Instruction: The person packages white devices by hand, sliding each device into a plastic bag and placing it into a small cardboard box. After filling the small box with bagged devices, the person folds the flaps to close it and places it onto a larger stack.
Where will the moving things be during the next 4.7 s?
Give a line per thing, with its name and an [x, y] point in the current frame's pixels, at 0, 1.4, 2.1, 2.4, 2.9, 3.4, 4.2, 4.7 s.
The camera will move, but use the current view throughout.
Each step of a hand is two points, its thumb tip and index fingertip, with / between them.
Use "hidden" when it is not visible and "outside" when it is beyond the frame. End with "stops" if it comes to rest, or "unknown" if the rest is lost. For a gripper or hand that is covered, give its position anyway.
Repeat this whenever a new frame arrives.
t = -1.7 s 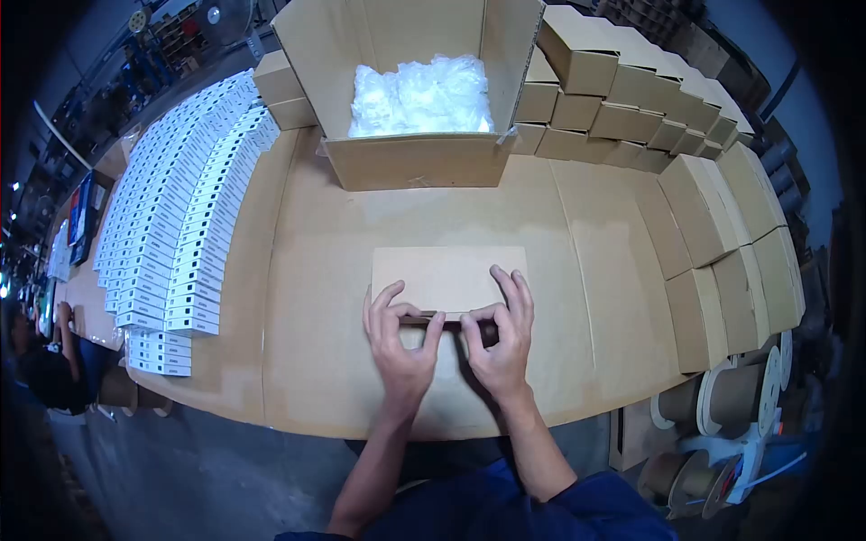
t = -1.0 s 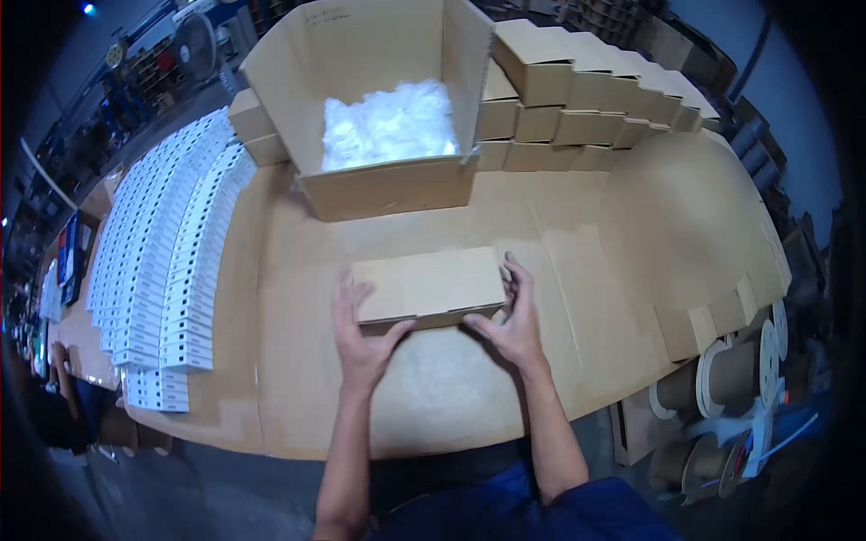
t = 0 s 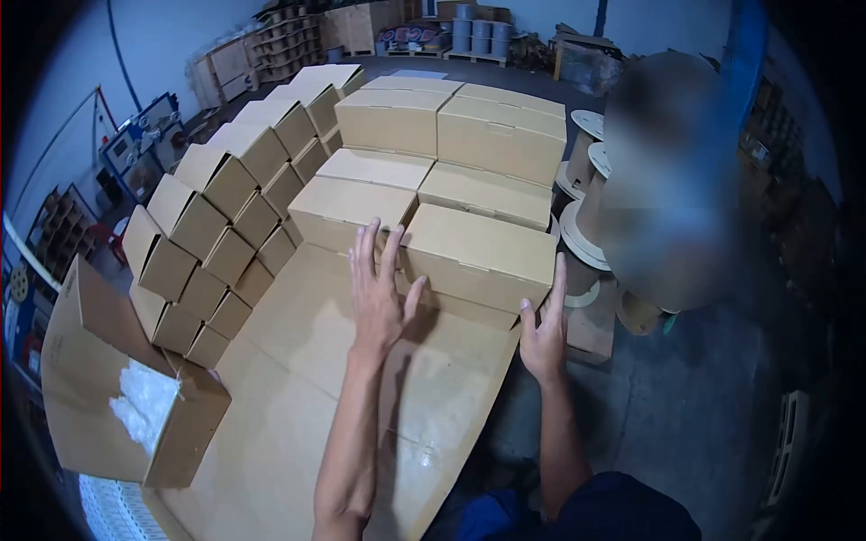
small brown cardboard box: [480, 260] [450, 271] stops
small brown cardboard box: [158, 253] [150, 253] [128, 364] [240, 469] [266, 504] [219, 464] [206, 450] [208, 443]
left hand: [421, 276]/[401, 231] [138, 270]/[141, 263] [148, 476]/[120, 431] [232, 536]/[237, 526] [226, 534]/[221, 530] [202, 492]/[173, 487] [169, 485]/[167, 476] [181, 479]/[172, 479]
right hand: [527, 300]/[560, 257] [132, 238]/[146, 219] [213, 456]/[175, 375] outside/[280, 504] [276, 507]/[252, 479] [225, 454]/[200, 412] [223, 403]/[193, 398] [217, 408]/[198, 397]

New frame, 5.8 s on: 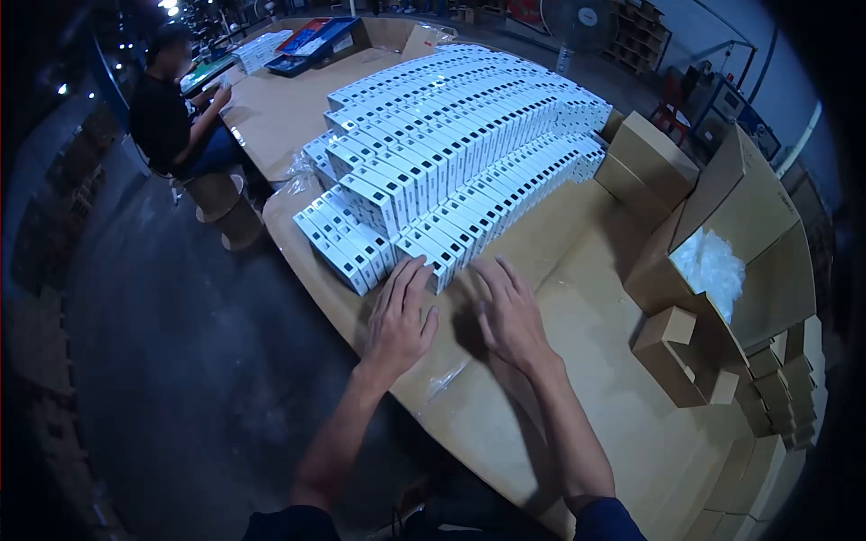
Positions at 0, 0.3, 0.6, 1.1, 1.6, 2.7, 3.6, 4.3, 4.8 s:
flat white boxed device: [421, 265] [410, 269] [419, 290] [675, 307] [775, 281] [776, 269] [730, 421] [679, 458] [668, 465]
clear plastic bag: hidden hidden hidden hidden hidden [744, 237] [695, 396] [660, 453] [644, 460]
left hand: [433, 308]/[429, 268] [413, 297]/[422, 269] [407, 313]/[418, 296] [631, 343]/[667, 333] [714, 242]/[722, 245] [765, 207]/[755, 210] [698, 387]/[693, 374] [670, 452]/[681, 440] [652, 452]/[654, 446]
right hand: [487, 306]/[479, 264] [477, 292]/[464, 241] [492, 306]/[491, 245] [661, 328]/[654, 299] [764, 288]/[764, 272] [749, 265]/[765, 259] [706, 427]/[711, 412] [644, 471]/[654, 469] [642, 474]/[646, 469]

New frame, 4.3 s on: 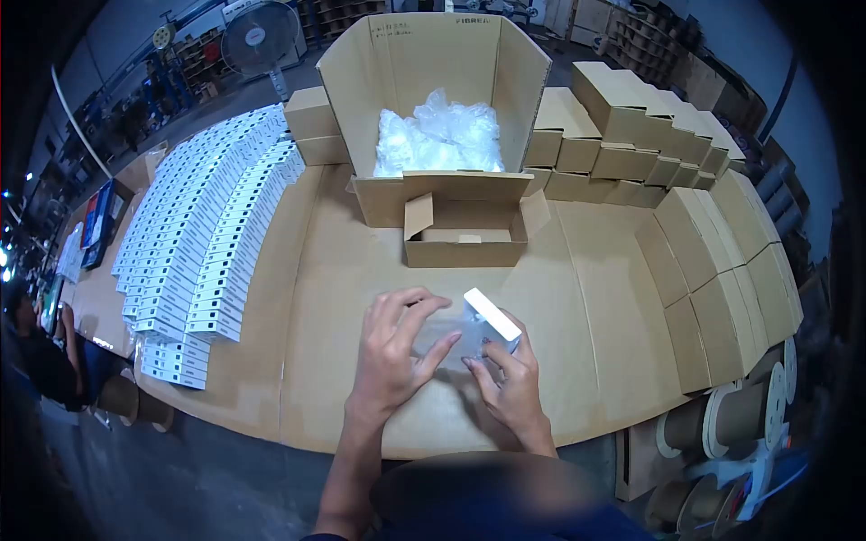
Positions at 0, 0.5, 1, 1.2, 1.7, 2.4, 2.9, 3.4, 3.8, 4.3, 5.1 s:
flat white boxed device: [490, 325] [501, 335] [496, 338] [486, 344] [488, 336] [468, 324] [447, 332] [437, 333] [437, 344] [450, 346] [441, 353]
clear plastic bag: [451, 338] [460, 351] [462, 343] [451, 360] [440, 343] [451, 365] [442, 362] [434, 352] [435, 347] [450, 344] [443, 348]
left hand: [449, 333]/[437, 317] [453, 341]/[441, 336] [452, 339]/[445, 332] [448, 333]/[432, 319] [457, 365]/[438, 332] [461, 377]/[445, 346] [446, 371]/[439, 341] [396, 342]/[417, 334] [393, 341]/[418, 319] [437, 346]/[433, 325] [408, 328]/[412, 316]
right hand: [467, 362]/[478, 351] [483, 361]/[487, 353] [482, 360]/[485, 353] [476, 365]/[478, 357] [471, 362]/[474, 345] [508, 338]/[478, 329] [484, 345]/[450, 316] [469, 334]/[469, 328] [471, 338]/[470, 335] [485, 333]/[493, 338] [453, 366]/[449, 341]

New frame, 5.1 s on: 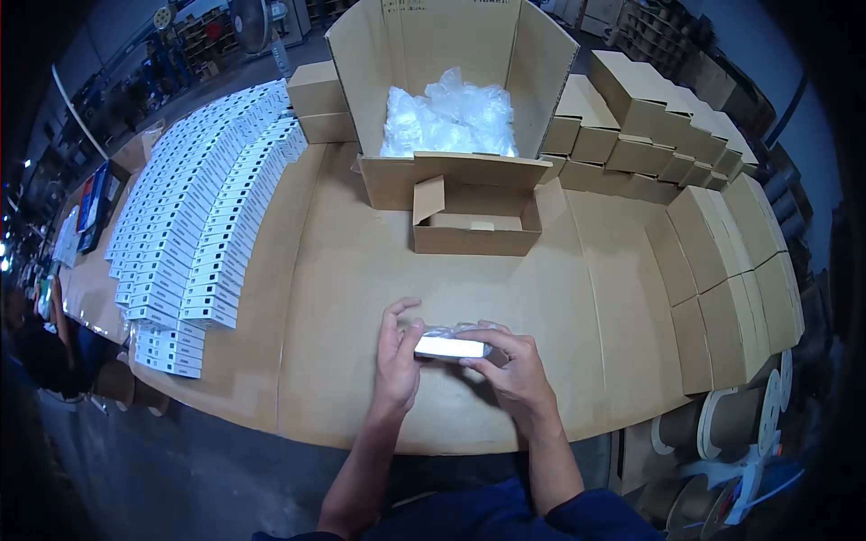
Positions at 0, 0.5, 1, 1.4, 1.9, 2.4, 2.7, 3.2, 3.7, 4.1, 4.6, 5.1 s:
flat white boxed device: [451, 348] [448, 335] [526, 198] [524, 198] [526, 210] stops
clear plastic bag: [453, 342] [447, 338] [526, 196] [524, 196] [526, 209] stops
flat white boxed device: hidden hidden hidden hidden hidden [204, 317] [204, 317] [207, 331] [247, 320] [414, 179] [512, 78] [479, 93]
left hand: [416, 320]/[421, 307] [435, 345]/[438, 327] [414, 282]/[413, 232] [425, 277]/[428, 222] [424, 281]/[425, 226] [357, 339]/[341, 294] [229, 355]/[205, 330] [206, 348]/[198, 325] [246, 352]/[234, 334] [365, 212]/[375, 181] [442, 95]/[436, 83] [419, 76]/[425, 84]
right hand: [463, 361]/[460, 335] [476, 353]/[469, 332] [541, 230]/[549, 213] [532, 216]/[539, 203] [530, 217]/[537, 222] [443, 252]/[451, 213] [280, 313]/[254, 289] [240, 314]/[208, 299] [265, 318]/[252, 279] [416, 192]/[396, 177] [499, 87]/[491, 74] [471, 90]/[463, 112]

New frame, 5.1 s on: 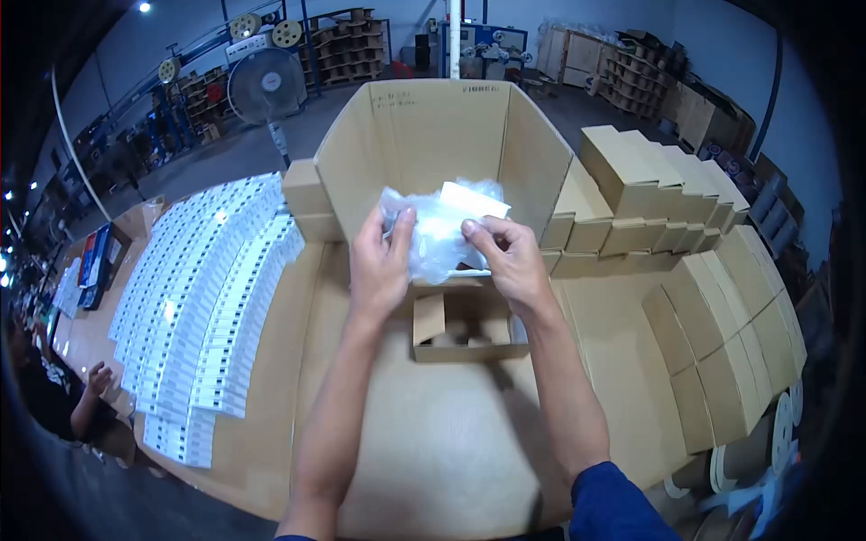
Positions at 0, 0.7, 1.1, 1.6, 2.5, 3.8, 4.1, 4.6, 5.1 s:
flat white boxed device: [472, 216] [476, 423] [480, 443] [483, 446] [481, 431] [434, 433] [434, 441] [440, 446] [438, 459]
clear plastic bag: [430, 237] [433, 459] [454, 477] [431, 464] [455, 460] [438, 457] [438, 457] [440, 455] [437, 463]
left hand: [411, 212]/[417, 216] [394, 437]/[396, 433] [446, 467]/[447, 458] [438, 463]/[393, 429] [449, 477]/[434, 446] [412, 449]/[412, 431] [396, 448]/[413, 429] [400, 448]/[411, 429] [394, 447]/[402, 441]
right hand: [464, 224]/[457, 245] [460, 457]/[463, 452] [462, 475]/[472, 467] [471, 471]/[473, 465] [517, 462]/[489, 437] [470, 445]/[476, 433] [473, 445]/[474, 437] [479, 440]/[476, 431] [471, 444]/[461, 439]

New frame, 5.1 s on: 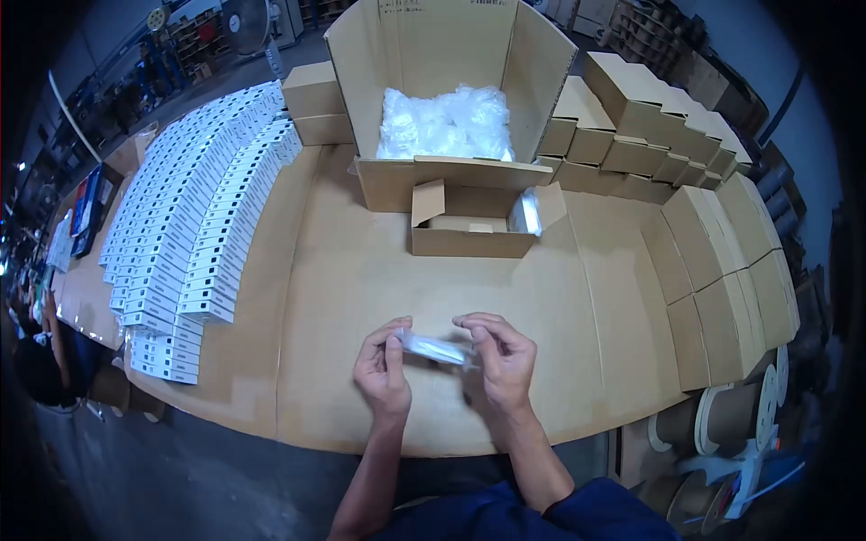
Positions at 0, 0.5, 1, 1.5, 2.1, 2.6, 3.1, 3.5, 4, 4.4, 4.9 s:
flat white boxed device: [434, 350] [434, 349] [437, 342] [445, 342] [457, 336] [458, 285] [506, 189] [509, 205] [486, 214] [443, 232] [443, 232]
clear plastic bag: [434, 350] [434, 346] [436, 340] [442, 332] [457, 337] [454, 285] [506, 186] [509, 204] [486, 214] [443, 232] [443, 232]
flat white boxed device: hidden hidden hidden hidden hidden hidden hidden hidden [201, 315] [201, 315] [210, 332]
left hand: [388, 332]/[396, 326] [391, 323]/[395, 320] [424, 341]/[427, 324] [416, 324]/[426, 320] [433, 341]/[436, 312] [434, 310]/[426, 272] [422, 280]/[427, 227] [425, 281]/[428, 227] [316, 342]/[293, 303] [217, 339]/[190, 311] [211, 352]/[203, 334]
right hand: [472, 327]/[461, 322] [443, 368]/[455, 338] [461, 339]/[452, 329] [473, 355]/[465, 328] [470, 348]/[462, 323] [494, 306]/[496, 293] [524, 220]/[532, 213] [520, 220]/[524, 219] [494, 233]/[501, 205] [245, 320]/[214, 290] [239, 312]/[202, 279]

